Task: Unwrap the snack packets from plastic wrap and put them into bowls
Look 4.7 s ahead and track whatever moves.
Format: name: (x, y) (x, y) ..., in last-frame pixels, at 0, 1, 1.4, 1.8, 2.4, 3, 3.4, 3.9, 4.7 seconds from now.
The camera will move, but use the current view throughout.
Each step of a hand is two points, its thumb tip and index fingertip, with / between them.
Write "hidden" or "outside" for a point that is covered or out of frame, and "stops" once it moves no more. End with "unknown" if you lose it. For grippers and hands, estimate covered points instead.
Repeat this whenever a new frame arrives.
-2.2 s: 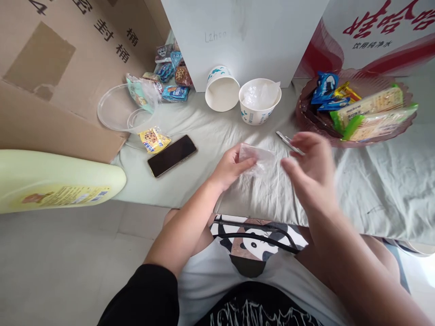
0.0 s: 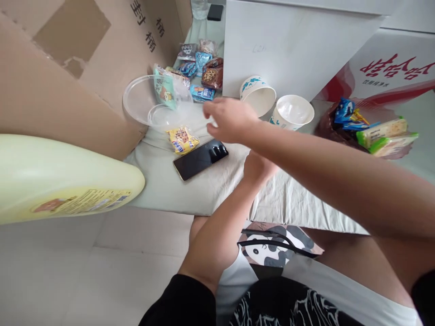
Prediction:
yellow snack packets: (182, 139) (326, 125) (321, 165) (306, 162) (302, 176) (285, 154) (278, 152) (279, 152) (288, 162)
clear plastic wrap sheet: (181, 133) (317, 121) (318, 163) (309, 160) (308, 176) (292, 155) (287, 154) (286, 153) (297, 164)
white utility knife: (319, 158) (319, 158) (319, 158) (319, 158) (319, 158) (319, 158) (314, 161) (329, 162) (329, 155)
right hand: (210, 124)/(207, 120) (313, 143)/(328, 114) (342, 158)/(317, 161) (325, 165)/(301, 156) (310, 182)/(307, 167) (323, 166)/(321, 167) (322, 170)/(311, 168) (327, 170)/(322, 165) (325, 170)/(313, 158)

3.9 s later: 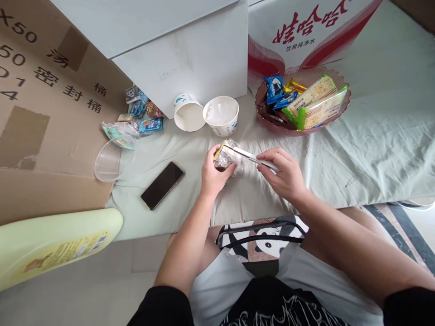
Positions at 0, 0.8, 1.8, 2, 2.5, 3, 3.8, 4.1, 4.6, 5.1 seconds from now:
yellow snack packets: (224, 157) (231, 165) (244, 163) (237, 166) (242, 164) (240, 167) (239, 169) (238, 173) (260, 158) (290, 83)
clear plastic wrap sheet: (228, 157) (237, 166) (229, 159) (227, 163) (236, 165) (231, 177) (235, 190) (235, 197) (238, 193) (242, 186)
white utility knife: (254, 158) (262, 147) (266, 152) stops
left hand: (238, 163)/(219, 146) (230, 161)/(220, 156) (214, 161)/(208, 161) (201, 166)/(196, 157) (216, 162)/(218, 162) (221, 193)/(222, 201) (229, 181)/(224, 165) (228, 174)/(226, 178) (216, 165)/(213, 169) (217, 166)/(215, 170)
right hand: (259, 165)/(254, 161) (272, 159)/(258, 151) (251, 171)/(248, 162) (265, 159)/(261, 161) (267, 160)/(263, 148) (261, 172)/(255, 173) (256, 178)/(253, 168) (249, 187)/(236, 168) (255, 174)/(255, 156) (289, 117)/(295, 95)

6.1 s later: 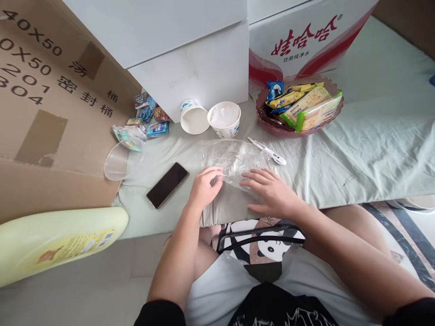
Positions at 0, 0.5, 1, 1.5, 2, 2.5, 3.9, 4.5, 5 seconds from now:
clear plastic wrap sheet: (235, 165) (240, 160) (234, 167) (237, 174) (226, 171) (238, 166) (233, 179) (241, 182) (245, 177)
left hand: (218, 176)/(224, 177) (206, 170)/(205, 170) (191, 159)/(193, 162) (198, 159)/(200, 161) (181, 153)/(183, 158) (178, 171)/(182, 175) (266, 214)/(270, 199) (251, 193)/(253, 198) (227, 176)/(229, 183)
right hand: (248, 200)/(240, 185) (276, 159)/(280, 152) (268, 155)/(268, 162) (268, 166)/(271, 157) (256, 172)/(262, 178) (279, 175)/(279, 169) (259, 178)/(254, 170) (275, 168)/(271, 160) (263, 171)/(264, 176)

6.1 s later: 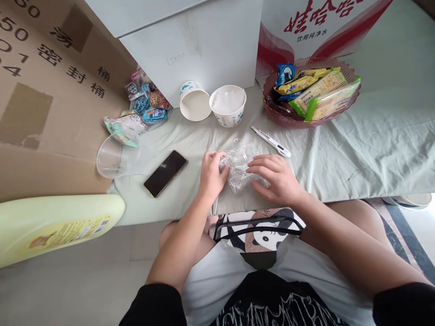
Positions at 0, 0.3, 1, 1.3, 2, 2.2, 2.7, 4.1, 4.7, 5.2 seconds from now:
clear plastic wrap sheet: (239, 168) (245, 163) (244, 173) (239, 171) (249, 169) (256, 173) (244, 167) hidden hidden hidden
white paper bowl with blue pattern: (228, 105) (228, 105) (228, 105) (228, 105) (228, 105) (228, 105) (228, 105) (232, 98) (235, 100) (245, 99)
left hand: (224, 166)/(225, 156) (245, 185)/(242, 167) (227, 170)/(222, 174) (227, 171)/(227, 161) (252, 171)/(248, 166) (245, 169)/(245, 163) (242, 172)/(233, 163) (233, 108)/(234, 103) (242, 111)/(239, 109) (248, 112)/(246, 110)
right hand: (251, 180)/(244, 172) (253, 171)/(249, 174) (260, 167)/(259, 150) (248, 180)/(242, 172) (251, 172)/(252, 168) (259, 166)/(259, 163) (251, 171)/(243, 161) (262, 155)/(256, 156) (323, 121)/(313, 115) (303, 121)/(315, 120)

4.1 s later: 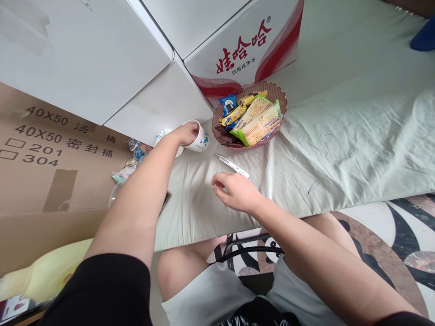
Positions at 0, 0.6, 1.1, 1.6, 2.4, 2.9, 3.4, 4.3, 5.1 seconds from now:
white paper bowl with blue pattern: (196, 136) (196, 138) (201, 138) (238, 87) outside outside outside outside hidden
white paper bowl with blue pattern: (164, 139) (164, 139) (164, 139) (164, 139) (164, 139) (164, 139) (164, 139) (164, 139) (172, 148)
dark red scalloped bowl of snacks: (249, 117) (248, 118) (249, 119) (369, 97) (379, 68) (355, 19) outside (323, 1) (323, 1)
left hand: (198, 144)/(201, 137) (205, 145)/(204, 143) (203, 149)/(207, 144) unknown
right hand: (216, 188)/(212, 189) (256, 150)/(248, 145) (248, 148)/(258, 145) (353, 143)/(380, 144) (347, 113)/(371, 111) (323, 57)/(354, 41) outside (262, 148)/(239, 133) (178, 156)/(176, 141)

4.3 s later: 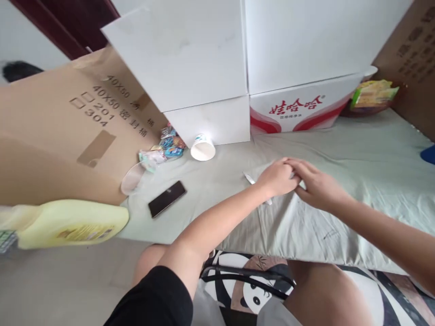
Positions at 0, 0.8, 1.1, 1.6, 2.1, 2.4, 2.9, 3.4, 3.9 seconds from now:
white utility knife: (258, 188) (258, 188) (258, 188) (258, 188) (258, 188) (258, 188) (252, 186) (253, 183) (262, 174)
white paper bowl with blue pattern: (203, 148) (207, 150) (248, 162) (300, 169) (291, 165) stops
clear plastic bowl: (135, 178) (135, 178) (148, 174) (213, 162) (218, 163) stops
wrapped teal and pink snack packets: (152, 158) (152, 158) (152, 158) (152, 158) (152, 158) (152, 158) (154, 159) (182, 176) (227, 205)
left hand: (299, 175)/(301, 174) (163, 187)/(164, 182) (160, 186)/(165, 176) (214, 181)/(222, 180) (212, 188)/(217, 186) (184, 179)/(186, 174) (164, 171)/(160, 164) unknown
right hand: (296, 182)/(282, 163) (212, 159)/(214, 146) (248, 178)/(255, 164) (304, 181)/(309, 168) (290, 179)/(300, 166) (257, 187)/(257, 179) (252, 190)/(254, 185) (255, 189)/(255, 185) (264, 184)/(261, 180)

